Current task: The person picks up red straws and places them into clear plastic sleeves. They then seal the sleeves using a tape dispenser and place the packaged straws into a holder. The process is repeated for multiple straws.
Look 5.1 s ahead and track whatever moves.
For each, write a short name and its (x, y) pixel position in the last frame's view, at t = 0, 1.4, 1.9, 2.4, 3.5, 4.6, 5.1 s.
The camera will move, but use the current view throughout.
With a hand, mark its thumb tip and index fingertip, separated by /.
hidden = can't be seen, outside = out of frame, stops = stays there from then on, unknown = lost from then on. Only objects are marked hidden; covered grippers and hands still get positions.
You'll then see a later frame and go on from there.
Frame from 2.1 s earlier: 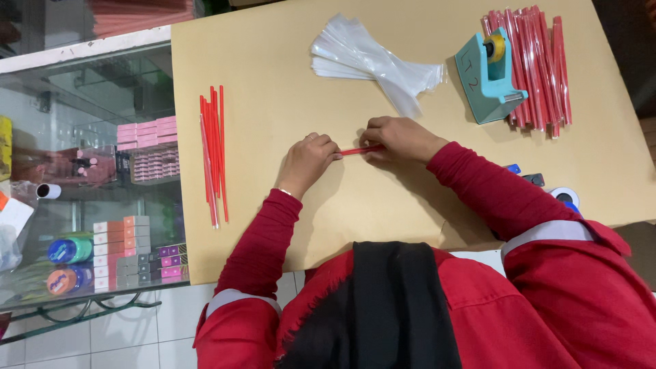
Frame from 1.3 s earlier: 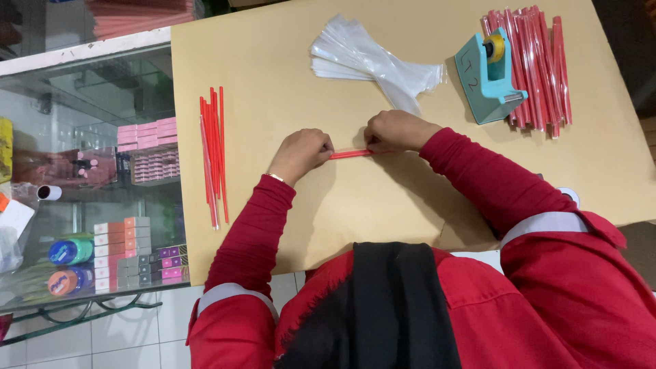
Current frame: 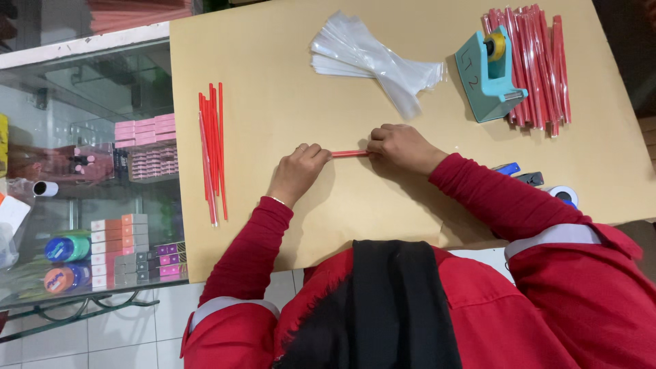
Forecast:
red straws in a clear plastic sleeve: (350, 154) (348, 149) (347, 149) (349, 149) (352, 148) (369, 135) (380, 128)
left hand: (327, 158)/(322, 160) (327, 151)/(326, 149) (327, 151)/(325, 150) (324, 153)/(324, 153) (329, 158)/(330, 158) (362, 167)/(360, 157) (370, 164)/(368, 151)
right hand: (375, 153)/(379, 152) (370, 148)/(370, 145) (370, 145)/(369, 146) (372, 150)/(370, 148) (375, 139)/(375, 139) (388, 120)/(396, 104) (382, 114)/(391, 112)

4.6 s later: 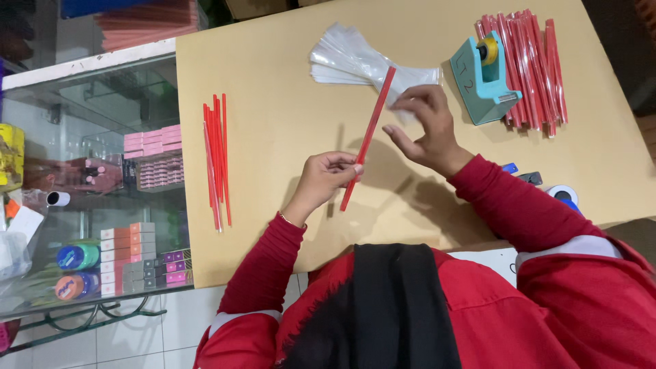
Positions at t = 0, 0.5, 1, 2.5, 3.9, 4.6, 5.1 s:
red straws in a clear plastic sleeve: (368, 138) (378, 132) (381, 134) (376, 115) (376, 109) (381, 117) (364, 110)
left hand: (361, 170)/(360, 160) (369, 166)/(367, 154) (373, 166)/(372, 157) (377, 153)/(373, 144) (378, 153)/(373, 144) (383, 159)/(378, 147) (366, 152)/(361, 144)
right hand: (384, 122)/(392, 107) (379, 118)/(388, 116) (407, 108)/(408, 109) (462, 127)/(465, 128) (377, 133)/(381, 145) (382, 124)/(381, 124) (383, 138)/(381, 141)

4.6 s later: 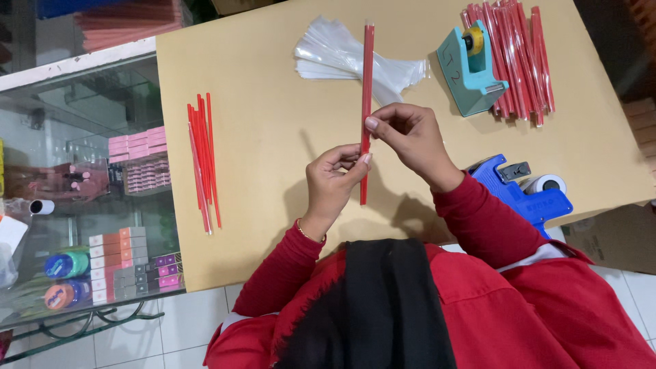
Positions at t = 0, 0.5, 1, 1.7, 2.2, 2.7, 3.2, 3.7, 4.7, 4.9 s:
red straws in a clear plastic sleeve: (366, 114) (349, 107) (353, 109) (344, 111) (348, 112) (345, 111) (351, 113) (356, 124) (377, 92) (379, 89)
left hand: (370, 156)/(365, 144) (353, 150)/(348, 141) (350, 149)/(346, 141) (353, 152)/(348, 141) (355, 154)/(350, 143) (353, 152)/(349, 141) (361, 160)/(354, 137) (362, 165)/(341, 128) (366, 174)/(367, 165) (368, 177)/(368, 166)
right hand: (367, 121)/(367, 121) (369, 135)/(367, 138) (359, 137)/(359, 138) (352, 129)/(355, 131) (351, 130)/(357, 133) (346, 141)/(345, 123) (346, 152)/(349, 125) (356, 151)/(353, 130) (364, 114)/(368, 103) (366, 108)/(370, 97)

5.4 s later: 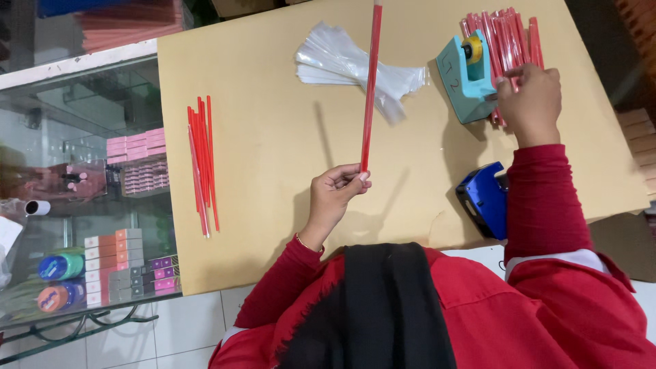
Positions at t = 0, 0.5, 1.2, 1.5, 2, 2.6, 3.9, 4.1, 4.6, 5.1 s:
red straws in a clear plastic sleeve: (370, 89) (374, 91) (362, 80) (353, 78) (347, 81) (352, 85) (358, 86) (371, 88) (351, 88) (350, 83)
left hand: (365, 177)/(364, 168) (367, 174)/(365, 165) (367, 164)/(364, 152) (367, 162)/(362, 149) (362, 168)/(355, 151) (363, 168)/(357, 151) (366, 173)/(364, 160) (371, 174)/(368, 158) (358, 165)/(360, 154) (361, 167)/(364, 156)
right hand: (502, 80)/(509, 73) (495, 80)/(492, 89) (458, 129)/(464, 134) (391, 154)/(391, 153) (360, 151)/(360, 154) (358, 152)/(361, 157) (360, 163)/(362, 154) (366, 145)/(365, 150) (360, 168)/(361, 148) (363, 172)/(363, 148)

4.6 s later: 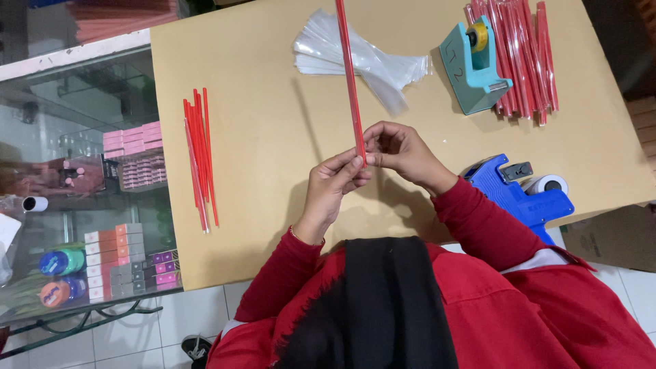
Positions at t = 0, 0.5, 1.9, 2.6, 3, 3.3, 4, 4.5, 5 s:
red straws in a clear plastic sleeve: (351, 79) (350, 74) (360, 150) (358, 155) (354, 155) (356, 157) (352, 156) (362, 156) (361, 157)
left hand: (358, 159)/(360, 148) (361, 160)/(364, 149) (364, 144)/(363, 135) (365, 142)/(363, 132) (361, 140)/(359, 135) (364, 143)/(362, 138) (359, 142)/(357, 137) (365, 141)/(361, 134) (365, 138)/(363, 131)
right hand: (360, 162)/(361, 141) (363, 166)/(363, 141) (365, 108)/(357, 102) (371, 99)/(370, 92) (510, 72)/(514, 72) (516, 83)/(501, 78) (508, 96)/(498, 101) (447, 121)/(444, 124) (385, 110)/(386, 110)

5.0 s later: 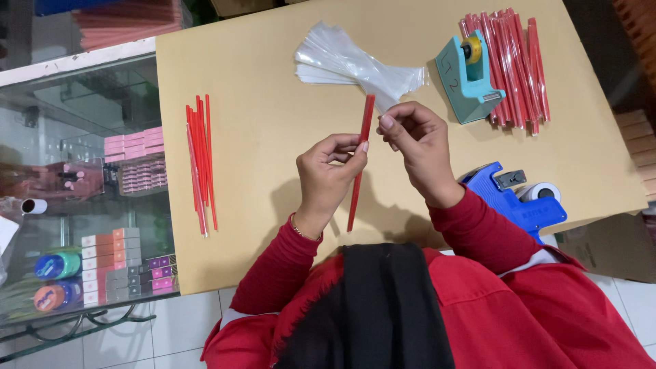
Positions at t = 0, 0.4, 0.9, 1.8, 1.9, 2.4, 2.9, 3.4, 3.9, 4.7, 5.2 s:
red straws in a clear plastic sleeve: (360, 163) (361, 164) (368, 169) (368, 168) (368, 167) (371, 150) stops
left hand: (364, 145)/(362, 138) (365, 146)/(363, 139) (374, 155)/(372, 147) (370, 154)/(373, 149) (370, 152)/(374, 146) (373, 155)/(372, 141) (375, 151)/(375, 148) (376, 152)/(375, 144) (378, 148)/(374, 138) (379, 145)/(375, 138) (380, 144)/(379, 147)
right hand: (383, 118)/(384, 118) (374, 115)/(376, 117) (381, 99)/(377, 107) (369, 154)/(370, 129) (369, 152)/(371, 128) (383, 134)/(393, 114) (380, 142)/(391, 137) (374, 144)/(383, 143) (382, 142)/(386, 140) stops

